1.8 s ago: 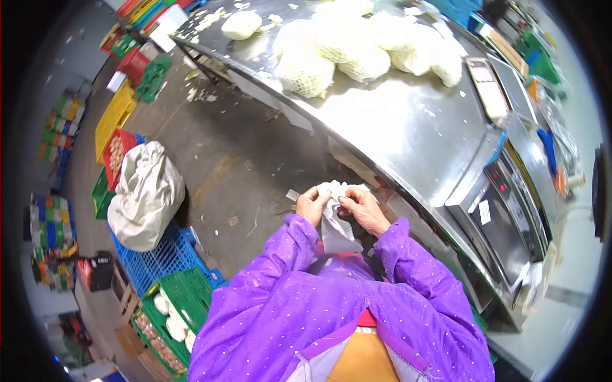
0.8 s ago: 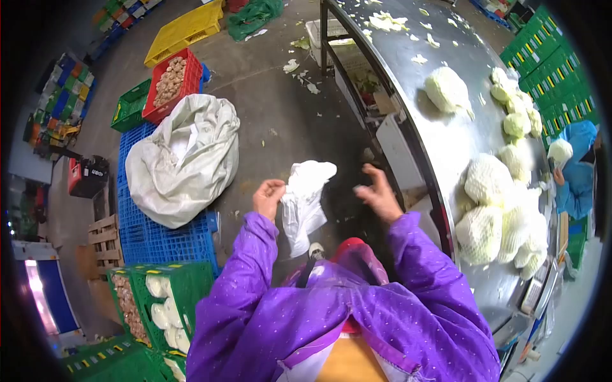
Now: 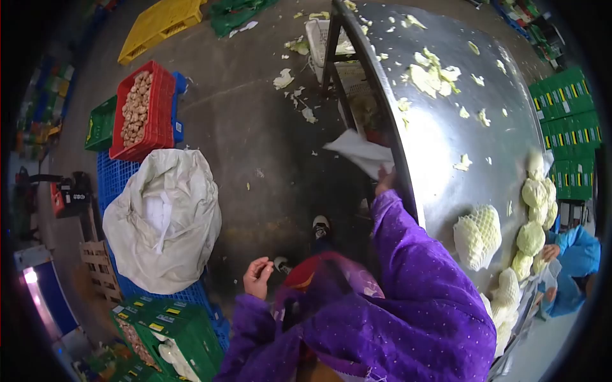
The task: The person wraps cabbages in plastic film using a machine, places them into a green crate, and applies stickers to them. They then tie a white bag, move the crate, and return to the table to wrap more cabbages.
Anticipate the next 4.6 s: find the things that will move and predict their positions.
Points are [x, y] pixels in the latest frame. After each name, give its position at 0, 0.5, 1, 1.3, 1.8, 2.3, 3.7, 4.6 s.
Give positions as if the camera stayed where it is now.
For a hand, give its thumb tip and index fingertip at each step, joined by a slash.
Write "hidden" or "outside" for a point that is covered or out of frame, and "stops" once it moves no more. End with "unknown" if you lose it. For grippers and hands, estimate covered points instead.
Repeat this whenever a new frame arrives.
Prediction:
white cloth: [363, 153] [374, 152] [367, 177] [367, 177] [367, 177] hidden hidden hidden
cabbage in white foam net: [441, 358] [441, 358] [441, 358] [441, 358] [441, 358] [440, 347] outside outside
left hand: [268, 268]/[265, 260] [268, 276]/[266, 271] [273, 268]/[271, 262] [294, 264]/[295, 256] [380, 358]/[385, 353] [448, 348]/[447, 335] [457, 369]/[450, 359] outside
right hand: [385, 166]/[387, 166] [356, 180]/[362, 175] [350, 215]/[357, 211] [356, 280]/[354, 281] [360, 345]/[355, 343] outside outside outside

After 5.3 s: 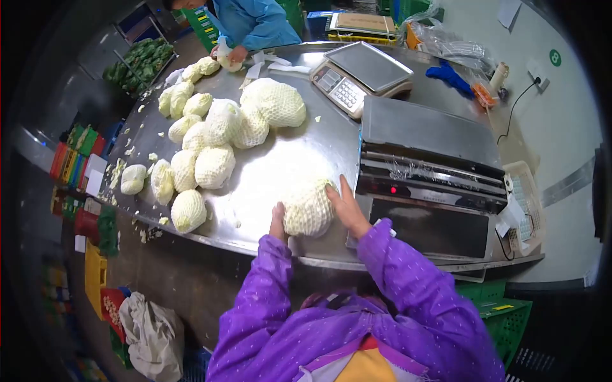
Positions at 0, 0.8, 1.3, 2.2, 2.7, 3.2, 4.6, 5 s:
cabbage in white foam net: [308, 207] [446, 113] [451, 113] [451, 113] [435, 116] [452, 141] [432, 227] [424, 226]
sheet of clear plastic film: [411, 170] [411, 170] [411, 170] [475, 139] [421, 135] [431, 163] [403, 224] [405, 226]
left hand: [276, 203]/[290, 200] [428, 88]/[438, 100] [397, 120]/[396, 106] [454, 48]/[463, 46] [414, 119]/[414, 95] [435, 167]/[427, 149] [378, 215]/[373, 220] [397, 224]/[397, 216]
right hand: [324, 200]/[337, 185] [469, 103]/[468, 103] [501, 147]/[495, 132] [563, 125]/[560, 119] [455, 137]/[455, 111] [479, 170]/[473, 143] [479, 220]/[478, 225] [449, 220]/[445, 213]

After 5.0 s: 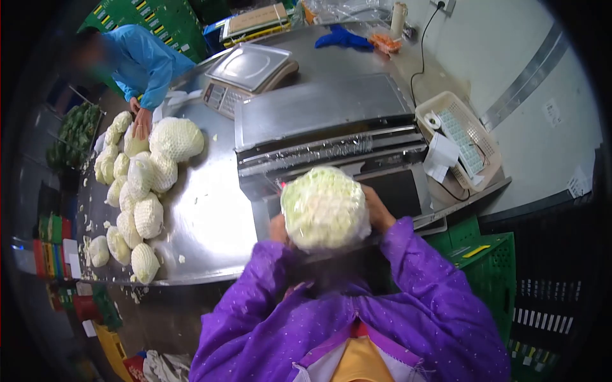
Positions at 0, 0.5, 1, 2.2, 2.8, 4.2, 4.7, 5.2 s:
cabbage in white foam net: [324, 209] [328, 284] [412, 295] [481, 345] hidden hidden hidden hidden
sheet of clear plastic film: [324, 209] [327, 279] [414, 296] [483, 345] hidden hidden hidden hidden
left hand: [300, 215]/[299, 206] [332, 230]/[361, 215] [406, 248]/[414, 257] [497, 329]/[494, 330] [163, 264]/[159, 260] [92, 274]/[98, 277] [90, 264]/[95, 256] [93, 247]/[99, 234]
right hand: [347, 195]/[342, 188] [370, 211]/[362, 196] [464, 320]/[456, 272] [465, 356]/[462, 352] [279, 258]/[273, 261] [91, 222]/[97, 224] [90, 241]/[97, 240] [90, 237]/[97, 228]

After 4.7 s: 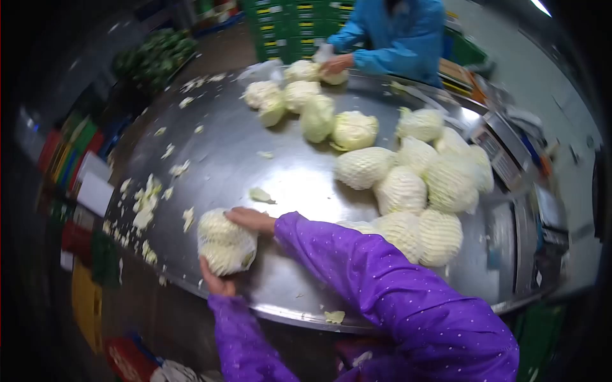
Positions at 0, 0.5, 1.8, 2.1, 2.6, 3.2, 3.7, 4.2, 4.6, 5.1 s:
cabbage in white foam net: [227, 242] [495, 264] [568, 206] [567, 208] [567, 207] [565, 208] [565, 209] [565, 209] [565, 209] [565, 203]
sheet of clear plastic film: hidden hidden hidden hidden hidden [566, 238] [566, 238] [562, 238] [571, 236] [567, 201]
left hand: [199, 257]/[214, 243] [460, 274]/[468, 251] [572, 188]/[567, 193] [566, 194]/[562, 193] [566, 192]/[558, 191] [565, 196]/[554, 192] [565, 190]/[552, 189] [548, 230]/[552, 231] [565, 234]/[564, 234] [554, 197]/[558, 183]
right hand: [227, 213]/[232, 212] [532, 259]/[507, 244] [575, 206]/[568, 200] [574, 201]/[566, 197] [575, 202]/[567, 199] [576, 209]/[569, 204] [577, 210]/[569, 208] [568, 240]/[566, 237] [576, 241]/[575, 242] [571, 200]/[571, 189]

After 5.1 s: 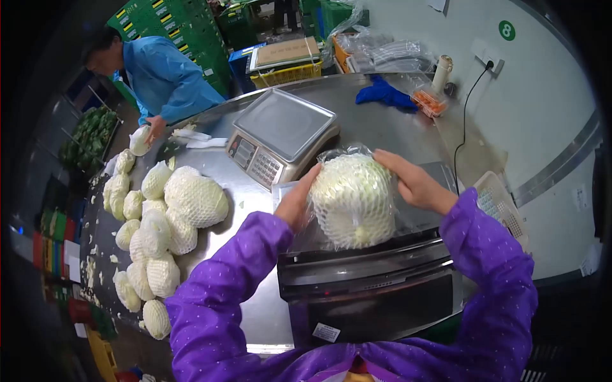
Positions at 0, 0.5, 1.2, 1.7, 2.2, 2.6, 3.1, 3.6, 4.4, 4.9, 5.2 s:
cabbage in white foam net: [352, 200] [359, 197] [383, 329] [375, 336] [376, 339] [375, 324] [377, 327] outside outside outside outside
sheet of clear plastic film: [352, 196] [356, 196] [377, 329] [372, 340] [377, 347] [374, 328] [374, 330] outside outside outside outside
left hand: [310, 197]/[315, 166] [344, 222]/[329, 170] [355, 359]/[364, 323] [337, 339]/[343, 335] [331, 355]/[335, 357] [319, 320]/[315, 324] [339, 317]/[336, 317] [282, 376]/[322, 331] outside/[400, 370] outside outside
right hand: [401, 176]/[380, 153] [385, 208]/[390, 170] [420, 325]/[416, 306] [439, 334]/[423, 325] [446, 332]/[438, 342] [426, 302]/[426, 310] [393, 305]/[391, 305] [336, 343]/[329, 341] outside/[425, 379] outside outside

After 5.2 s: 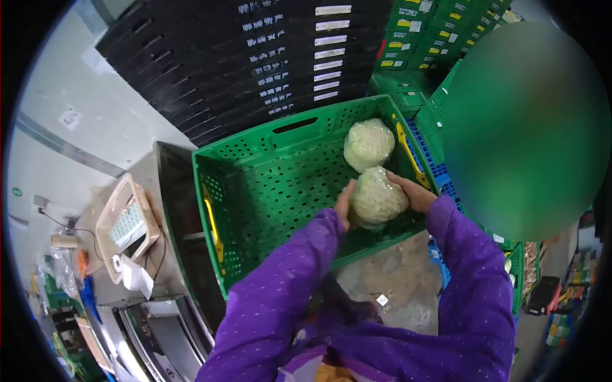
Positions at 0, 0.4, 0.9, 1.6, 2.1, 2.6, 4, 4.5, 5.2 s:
left hand: [350, 180]/[365, 189] [369, 189]/[362, 185] outside outside outside outside outside stops
right hand: [387, 177]/[377, 182] [399, 182]/[401, 169] [226, 274]/[219, 262] outside outside outside outside outside outside

